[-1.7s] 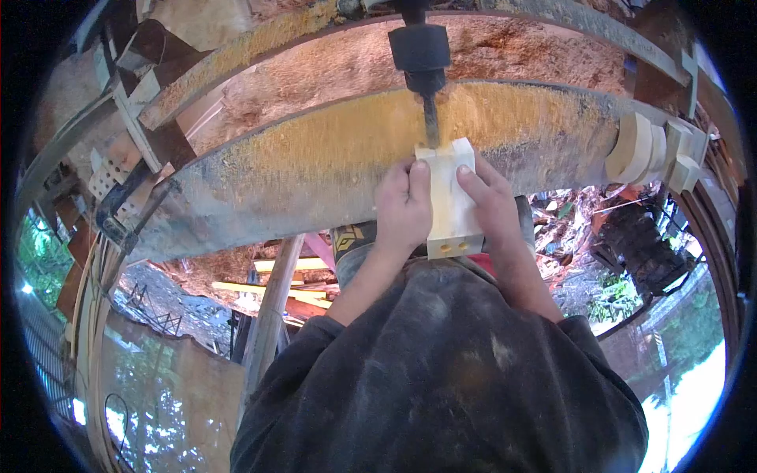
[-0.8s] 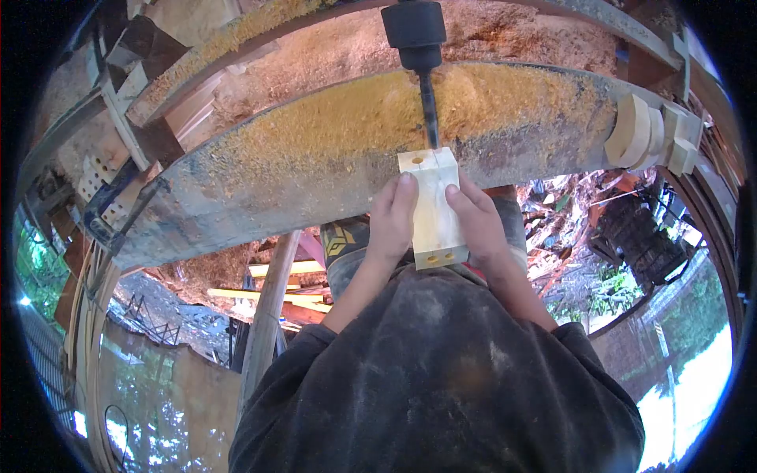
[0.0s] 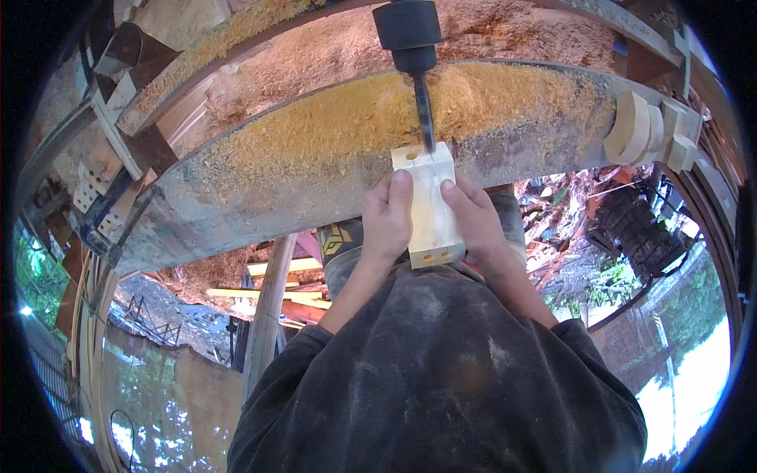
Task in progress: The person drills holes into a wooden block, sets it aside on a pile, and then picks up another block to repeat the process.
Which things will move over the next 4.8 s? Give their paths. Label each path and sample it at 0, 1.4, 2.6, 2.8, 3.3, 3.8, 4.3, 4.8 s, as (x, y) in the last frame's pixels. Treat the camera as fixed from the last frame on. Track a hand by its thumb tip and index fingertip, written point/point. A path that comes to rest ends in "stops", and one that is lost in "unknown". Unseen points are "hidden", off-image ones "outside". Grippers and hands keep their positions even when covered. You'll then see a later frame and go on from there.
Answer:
pale wooden block: (429, 205) (429, 203) (430, 197) (429, 197) (430, 190) (430, 197) (365, 287) (223, 286)
left hand: (401, 170)/(424, 177) (403, 165)/(424, 176) (401, 160)/(422, 171) (404, 159)/(421, 171) (401, 150)/(418, 166) (399, 162)/(412, 181) (341, 284)/(340, 255) (209, 288)/(206, 266)
right hand: (443, 180)/(429, 163) (443, 177)/(430, 158) (440, 172)/(431, 151) (440, 168)/(433, 149) (439, 158)/(426, 140) (440, 173)/(426, 160) (377, 296)/(364, 234) (193, 270)/(203, 233)

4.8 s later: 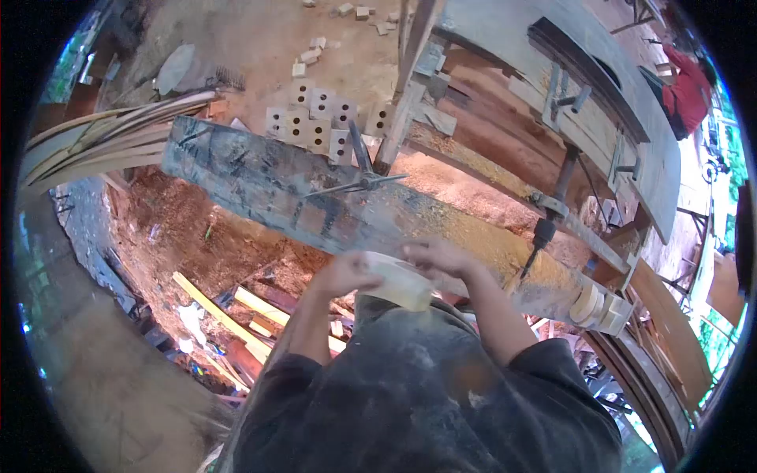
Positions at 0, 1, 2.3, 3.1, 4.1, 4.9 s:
pale wooden block: (396, 281) (351, 54) hidden hidden hidden hidden
pale wooden block: (612, 322) (612, 322) (612, 322) (610, 318) (609, 317) (534, 332)
left hand: (373, 275)/(369, 260) (354, 48)/(343, 47) (336, 269)/(330, 267) (431, 335)/(419, 331) (372, 304)/(365, 297) (447, 315)/(432, 313)
right hand: (408, 254)/(411, 240) (411, 219)/(456, 201) (522, 358)/(518, 355) (612, 313)/(604, 314) (603, 316)/(601, 324) (540, 333)/(539, 324)

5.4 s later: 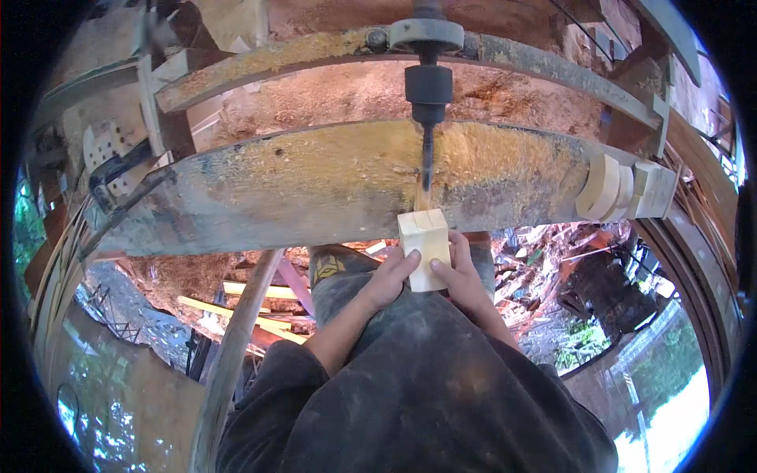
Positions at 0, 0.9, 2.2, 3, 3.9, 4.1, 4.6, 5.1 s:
pale wooden block: (426, 250) (445, 227) (452, 229) (455, 214) (454, 209) (453, 205) (453, 194) (450, 180)
left hand: (414, 247)/(427, 243) (414, 212)/(421, 225) (414, 204)/(417, 207) (415, 203)/(420, 207) (415, 201)/(419, 205) stops
right hand: (432, 260)/(440, 228) (449, 221)/(438, 205) (448, 205)/(434, 200) (447, 206)/(433, 199) (447, 205)/(434, 198) (448, 204)/(435, 198) (447, 203)/(436, 194) (448, 199)/(451, 181)

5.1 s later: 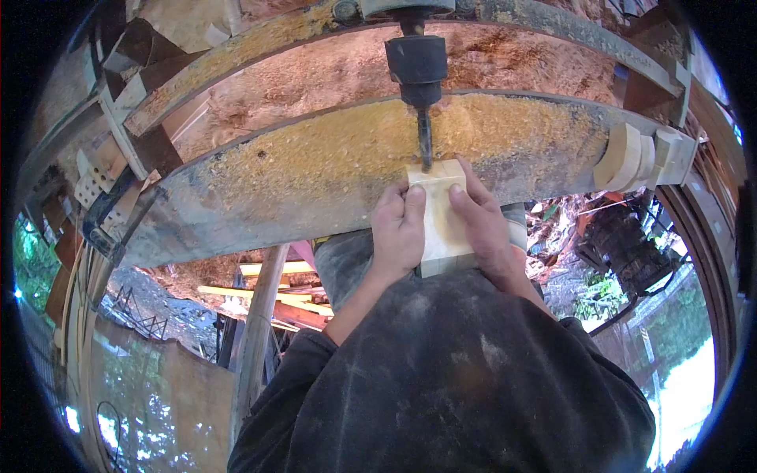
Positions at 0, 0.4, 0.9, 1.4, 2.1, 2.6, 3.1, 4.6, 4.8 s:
pale wooden block: (441, 218) (442, 213) (442, 210) (440, 215) (425, 232) (424, 230) stops
left hand: (416, 186)/(423, 187) (416, 179)/(424, 183) (415, 174)/(421, 175) (415, 186)/(416, 186) (399, 198)/(420, 198) (397, 195)/(418, 199) (399, 195)/(419, 199) (398, 189)/(421, 196) (398, 188)/(421, 194)
right hand: (452, 185)/(455, 160) (452, 179)/(456, 156) (452, 172)/(457, 152) (450, 187)/(457, 160) (441, 206)/(436, 181) (441, 198)/(431, 185) (442, 195)/(432, 182) (442, 190)/(427, 176) (441, 190)/(428, 177)

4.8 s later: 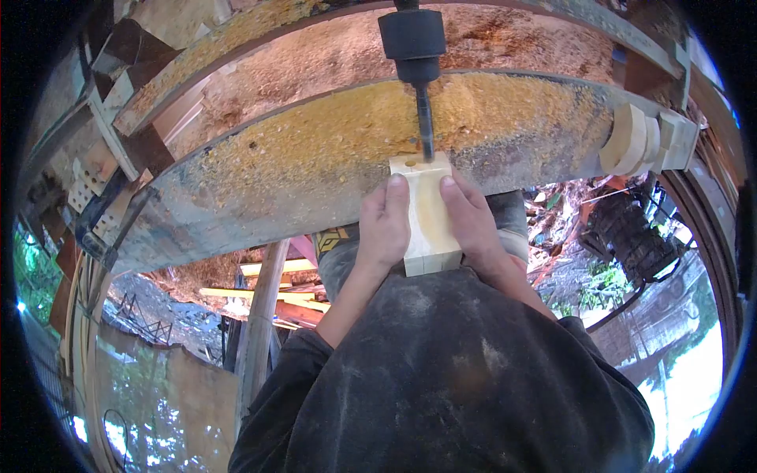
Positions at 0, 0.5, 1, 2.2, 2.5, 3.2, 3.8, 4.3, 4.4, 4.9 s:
pale wooden block: (427, 213) (427, 212) (427, 209) (426, 201) (426, 203) (416, 238) (435, 221) (443, 224) (443, 225) (444, 214)
left hand: (397, 174)/(422, 181) (398, 172)/(418, 184) (397, 171)/(418, 178) (394, 152)/(418, 164) (393, 150)/(419, 163) (406, 248)/(387, 209) (416, 231)/(406, 228) (415, 192)/(419, 196) (418, 189)/(421, 190) (414, 180)/(419, 177)
right hand: (444, 175)/(429, 162) (443, 173)/(427, 161) (444, 172)/(433, 156) (441, 157)/(425, 149) (442, 155)/(429, 146) (433, 261)/(430, 217) (446, 214)/(455, 174) (457, 201)/(452, 171) (458, 198)/(450, 172) (458, 186)/(447, 165)

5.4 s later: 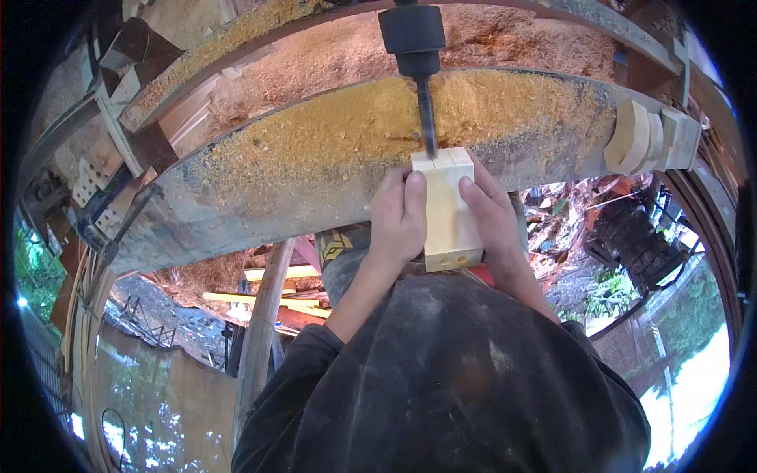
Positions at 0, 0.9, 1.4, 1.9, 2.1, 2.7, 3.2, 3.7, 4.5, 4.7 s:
pale wooden block: (447, 209) (447, 208) (448, 207) (448, 204) (448, 203) (448, 198) (448, 195) (447, 191) (445, 192) (444, 231)
left hand: (417, 172)/(419, 170) (417, 171)/(420, 167) (417, 169)/(421, 166) (417, 166)/(421, 164) (418, 166)/(421, 163) (419, 165)/(422, 163) (419, 160)/(420, 156) (418, 156)/(419, 156) (414, 154)/(416, 155) (418, 198)/(416, 190)
right hand: (463, 177)/(460, 151) (463, 176)/(459, 150) (462, 174)/(460, 148) (461, 173)/(460, 148) (462, 172)/(458, 148) (463, 169)/(459, 145) (462, 166)/(458, 142) (461, 161)/(458, 138) (460, 160)/(459, 133) (457, 205)/(452, 177)

